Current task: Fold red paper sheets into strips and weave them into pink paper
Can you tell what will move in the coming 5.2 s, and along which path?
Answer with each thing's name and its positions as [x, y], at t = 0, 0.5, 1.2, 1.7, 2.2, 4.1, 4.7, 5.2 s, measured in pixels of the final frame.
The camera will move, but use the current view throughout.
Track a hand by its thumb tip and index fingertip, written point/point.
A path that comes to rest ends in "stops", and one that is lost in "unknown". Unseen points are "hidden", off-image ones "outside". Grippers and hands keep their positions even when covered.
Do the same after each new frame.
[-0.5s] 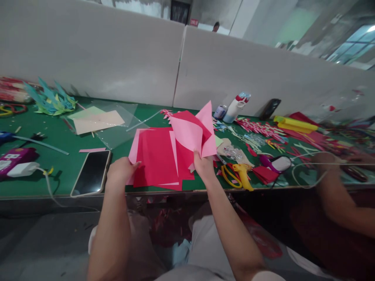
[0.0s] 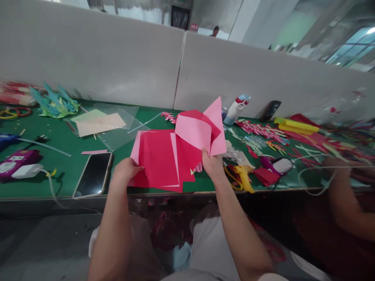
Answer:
red paper sheet: [158, 160] [153, 157] [151, 150] [150, 150] [123, 141] [157, 150] [173, 171] [176, 173]
pink paper sheet: [194, 133] [194, 135] [193, 137] [191, 138] [197, 129] hidden [147, 158] [147, 158]
bunch of red and pink sheets: [212, 125] [208, 125] [204, 125] [201, 125] [215, 120] [149, 137] stops
left hand: [144, 168]/[138, 171] [139, 161]/[134, 162] [131, 159]/[128, 158] [128, 159]/[125, 159] [103, 158]/[100, 158] [130, 156]/[128, 155] [148, 165]/[145, 164] [143, 160]/[139, 156]

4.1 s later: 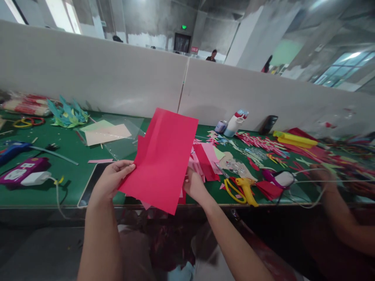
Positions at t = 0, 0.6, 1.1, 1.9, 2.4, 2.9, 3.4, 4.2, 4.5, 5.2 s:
red paper sheet: [162, 160] [178, 182] [179, 184] [177, 191] [178, 191] [182, 196] [182, 198] [163, 207] [163, 208] [176, 224]
left hand: [138, 166]/[135, 164] [154, 175]/[150, 174] [148, 170]/[144, 166] [154, 213]/[149, 213] [153, 218]/[150, 220] [158, 226]/[156, 228] [153, 223]/[152, 228] [154, 223]/[154, 226] [158, 225]/[157, 223] [162, 242]/[166, 233]
right hand: [180, 169]/[179, 168] [212, 171]/[209, 179] [207, 188]/[206, 196] [201, 198]/[198, 207] [197, 203]/[201, 211] [199, 199]/[203, 205] [199, 203]/[199, 205] [184, 220]/[174, 206] [189, 223]/[177, 203] [189, 213]/[184, 205]

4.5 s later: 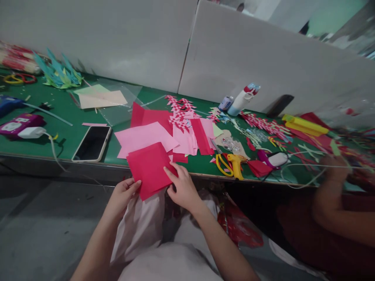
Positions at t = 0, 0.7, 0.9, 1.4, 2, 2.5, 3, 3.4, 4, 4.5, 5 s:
red paper sheet: [151, 169] [160, 182] [163, 183] [162, 188] [161, 190] [154, 205] [152, 203] [150, 194] [155, 179] [169, 163] [164, 163]
left hand: [144, 181]/[145, 181] [145, 193]/[150, 188] [145, 185]/[149, 181] [141, 169]/[140, 166] [138, 170]/[138, 169] [134, 174]/[135, 174] [134, 173]/[134, 172] [130, 170]/[129, 168] [129, 167]/[133, 170] [147, 186]/[149, 185] [142, 185]/[141, 185]
right hand: [173, 184]/[165, 167] [173, 174]/[171, 169] [174, 176]/[174, 170] [174, 180]/[175, 173] [173, 184]/[173, 174] [182, 167]/[184, 169] [176, 170]/[182, 179] [174, 175]/[175, 183] [176, 177]/[177, 183] [188, 171]/[187, 175] [185, 174]/[183, 177]

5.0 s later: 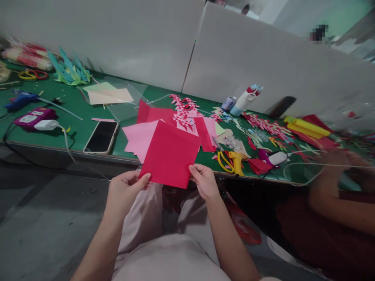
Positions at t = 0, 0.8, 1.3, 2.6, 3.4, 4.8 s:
red paper sheet: [170, 155] [169, 156] [169, 156] [164, 161] [156, 169] [162, 181]
left hand: [150, 174]/[148, 175] [150, 175]/[147, 177] [149, 175]/[147, 176] [144, 171]/[145, 175] [171, 189]/[169, 199] unknown
right hand: [189, 166]/[187, 169] [188, 167]/[188, 174] [188, 166]/[186, 171] [177, 174]/[180, 184] [168, 181]/[174, 193] [192, 166]/[193, 178]

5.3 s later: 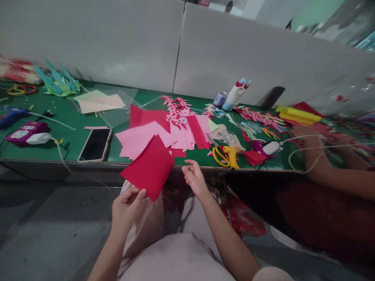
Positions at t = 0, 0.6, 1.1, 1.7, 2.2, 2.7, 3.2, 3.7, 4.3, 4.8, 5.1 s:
red paper sheet: [150, 168] [170, 170] [152, 171] [157, 163] [164, 160] stops
left hand: [147, 192]/[143, 194] [144, 197]/[141, 194] [127, 186]/[123, 191] [139, 182]/[133, 185] [150, 181]/[149, 181] [151, 183]/[148, 183] stops
right hand: [183, 166]/[185, 163] [183, 170]/[182, 177] [188, 171]/[185, 172] [190, 161]/[187, 162] [194, 164]/[198, 154] [197, 166]/[199, 157] [198, 166]/[199, 159] stops

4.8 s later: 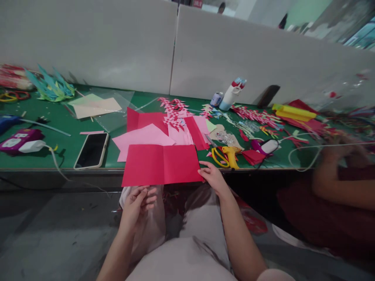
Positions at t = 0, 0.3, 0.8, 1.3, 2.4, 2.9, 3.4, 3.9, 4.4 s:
left hand: [149, 189]/[148, 187] [149, 189]/[148, 187] [149, 190]/[148, 186] [149, 190]/[148, 186] [144, 189]/[144, 186] [128, 196]/[131, 192] [128, 194]/[131, 192] [125, 171]/[129, 175] [140, 176]/[139, 179]
right hand: [198, 170]/[199, 163] [198, 170]/[198, 162] [199, 165]/[200, 158] [202, 162]/[203, 157] [169, 178]/[171, 167] [169, 178]/[171, 166] [169, 178]/[171, 166] [177, 179]/[172, 167] [185, 177]/[175, 168]

